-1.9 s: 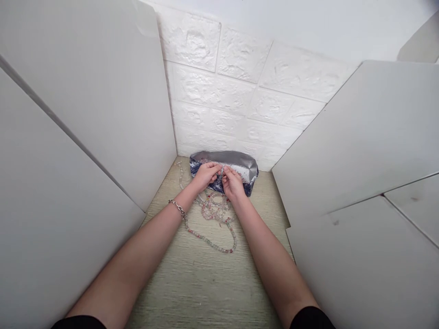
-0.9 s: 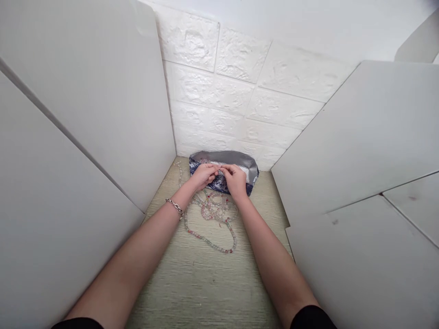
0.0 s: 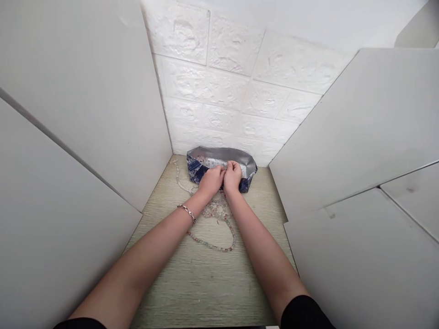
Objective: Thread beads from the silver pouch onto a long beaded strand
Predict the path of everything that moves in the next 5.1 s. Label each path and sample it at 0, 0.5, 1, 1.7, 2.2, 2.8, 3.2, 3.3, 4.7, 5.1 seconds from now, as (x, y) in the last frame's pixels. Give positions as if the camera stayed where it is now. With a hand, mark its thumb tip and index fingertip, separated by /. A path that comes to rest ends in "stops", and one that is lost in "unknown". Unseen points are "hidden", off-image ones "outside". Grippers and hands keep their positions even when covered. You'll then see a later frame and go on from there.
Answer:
left hand: (225, 171)/(224, 174) (224, 171)/(223, 173) (226, 171)/(225, 173) (226, 171)/(225, 174) (222, 162)/(220, 167) (221, 161)/(217, 167) (214, 161)/(222, 166) unknown
right hand: (230, 163)/(227, 164) (225, 157)/(226, 155) (236, 156)/(234, 154) (251, 209)/(254, 204) (237, 186)/(242, 192) (222, 164)/(219, 163) (224, 164)/(223, 164) (225, 164)/(225, 164) (222, 167)/(224, 165) (221, 168)/(221, 167)

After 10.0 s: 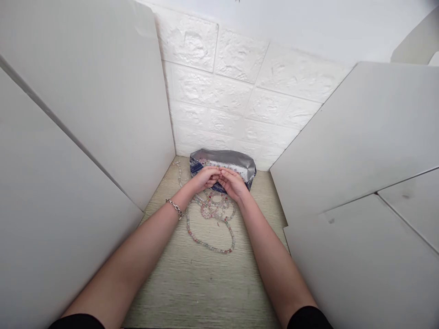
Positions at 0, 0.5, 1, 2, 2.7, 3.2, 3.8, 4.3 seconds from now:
right hand: (222, 172)/(220, 169) (223, 170)/(221, 167) (225, 169)/(222, 166) (225, 169)/(223, 166) (225, 169)/(223, 166) (223, 170)/(221, 168) (221, 167)/(221, 173) (237, 155)/(237, 161)

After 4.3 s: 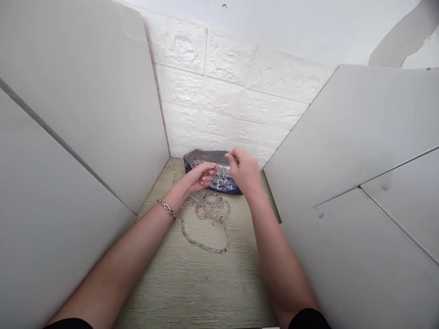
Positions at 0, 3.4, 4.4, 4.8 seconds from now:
left hand: (218, 166)/(215, 169) (213, 176)/(210, 178) (214, 175)/(211, 178) (214, 174)/(215, 175)
right hand: (229, 155)/(229, 161) (236, 146)/(233, 145) (224, 165)/(220, 163) (227, 165)/(229, 159)

